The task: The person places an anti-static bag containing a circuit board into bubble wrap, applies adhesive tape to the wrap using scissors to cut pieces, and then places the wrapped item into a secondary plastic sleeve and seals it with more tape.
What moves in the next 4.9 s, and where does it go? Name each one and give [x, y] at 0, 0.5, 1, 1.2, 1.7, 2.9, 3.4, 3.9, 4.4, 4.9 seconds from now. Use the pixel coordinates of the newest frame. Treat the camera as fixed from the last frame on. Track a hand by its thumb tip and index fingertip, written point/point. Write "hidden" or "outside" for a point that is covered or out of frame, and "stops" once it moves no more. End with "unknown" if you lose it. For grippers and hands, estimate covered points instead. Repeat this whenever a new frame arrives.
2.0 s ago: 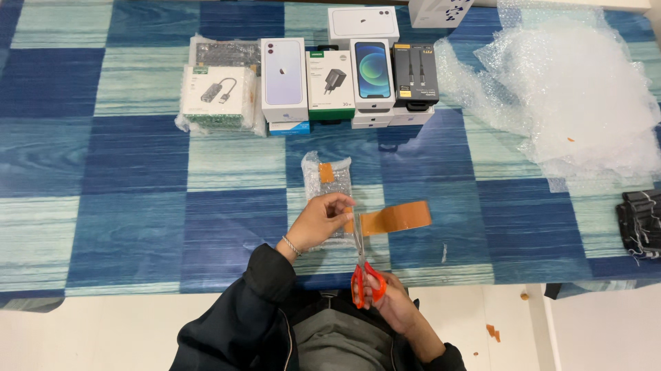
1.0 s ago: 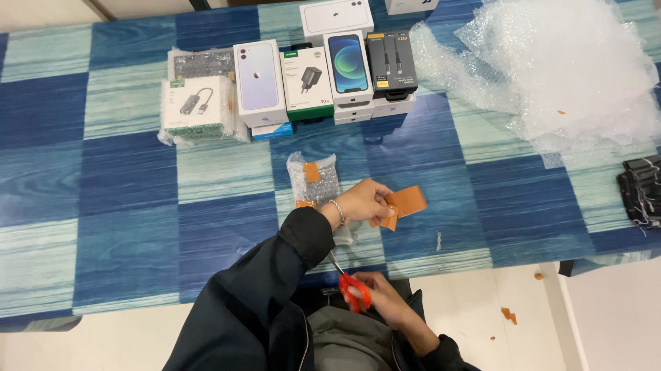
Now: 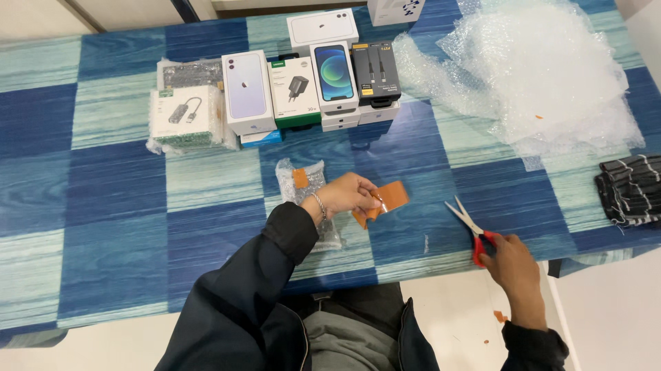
roll of brown tape: [388, 197] [382, 198] [370, 190] [374, 188] [398, 147] [384, 160] [381, 160] stops
cut piece of brown tape: [373, 211] [361, 215] [348, 214] [355, 209] [380, 171] [369, 173] [346, 181] [314, 223] [319, 250] [325, 295]
left hand: [380, 205]/[379, 195] [366, 209]/[369, 197] [355, 208]/[357, 197] [361, 203]/[364, 192] [384, 165]/[386, 155] [372, 167]/[372, 151] [348, 177]/[350, 160] [315, 227]/[314, 200] [314, 252]/[302, 228] [310, 286]/[304, 281]
right hand: [478, 257]/[493, 241] [359, 228]/[364, 223] [364, 220]/[363, 219] [366, 220]/[366, 220] [397, 175]/[400, 176] [388, 170]/[386, 147] [391, 171]/[390, 149] [350, 216]/[342, 216] [347, 235]/[330, 244] [330, 283]/[335, 293]

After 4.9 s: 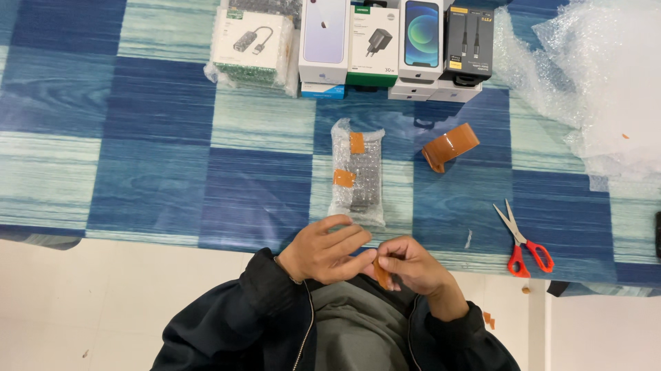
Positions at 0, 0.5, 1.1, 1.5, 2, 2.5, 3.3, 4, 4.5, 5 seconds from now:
cut piece of brown tape: [381, 272] [427, 202] [376, 197] [383, 192] [359, 215] [370, 213] [371, 194] [371, 188] [366, 207] [374, 196]
left hand: [375, 261]/[375, 256] [355, 232]/[352, 213] [346, 216]/[349, 212] [345, 221]/[348, 215] [343, 214]/[345, 210] [344, 213]/[345, 211] [344, 207]/[345, 199] [352, 207]/[356, 199] stops
right hand: [380, 260]/[382, 271] [400, 226]/[402, 215] [371, 216]/[383, 195] [372, 213]/[391, 191] [362, 221]/[365, 208] [363, 214]/[377, 209] [360, 205]/[375, 190] [359, 206]/[376, 186] [365, 212]/[371, 201] [367, 209]/[380, 194]

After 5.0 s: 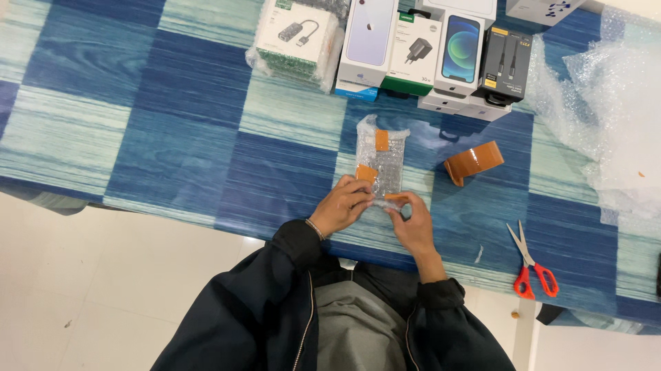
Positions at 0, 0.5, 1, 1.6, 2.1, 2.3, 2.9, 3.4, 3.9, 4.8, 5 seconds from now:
bubble-wrapped black box: [380, 165] [380, 163] [381, 164] [381, 162] [381, 162] [380, 162] [380, 165] [381, 165] [390, 163] [378, 185] [379, 187]
cut piece of brown tape: [393, 197] [380, 203] [382, 202] [378, 203] [377, 202] [377, 201] [377, 200] [378, 197] hidden hidden hidden
left hand: [372, 202]/[373, 200] [371, 202]/[373, 201] [370, 202]/[375, 199] [370, 201]/[374, 198] [370, 200]/[377, 193] [369, 200]/[377, 194] [375, 206]/[377, 191] [369, 162]/[363, 136] [375, 177]/[372, 159] [365, 233]/[356, 188] [356, 224]/[357, 188]
right hand: [385, 209]/[400, 195] [374, 209]/[385, 203] [376, 208]/[384, 199] [377, 197]/[383, 196] [377, 194]/[385, 191] [381, 187]/[393, 180] [379, 211]/[382, 195] [386, 176]/[401, 150] [401, 190]/[410, 170] [394, 197]/[398, 183] [398, 201]/[403, 185]

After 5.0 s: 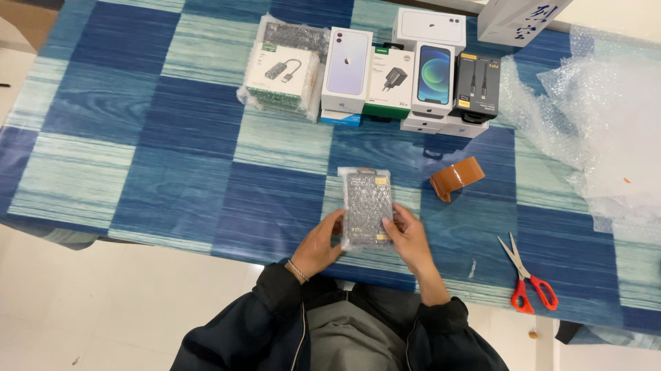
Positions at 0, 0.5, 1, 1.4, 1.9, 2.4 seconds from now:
bubble-wrapped black box: [367, 208] [386, 198] [385, 199] [386, 201] [380, 211] [367, 228]
left hand: [347, 245]/[345, 211] [345, 225]/[342, 214] [352, 223]/[342, 218] [354, 224]/[341, 207] [348, 234]/[342, 203] [350, 212]/[349, 192]
right hand: [386, 221]/[392, 205] [390, 228]/[411, 208] [387, 229]/[407, 206] [387, 233]/[404, 211] [377, 235]/[388, 214] [372, 244]/[376, 228]

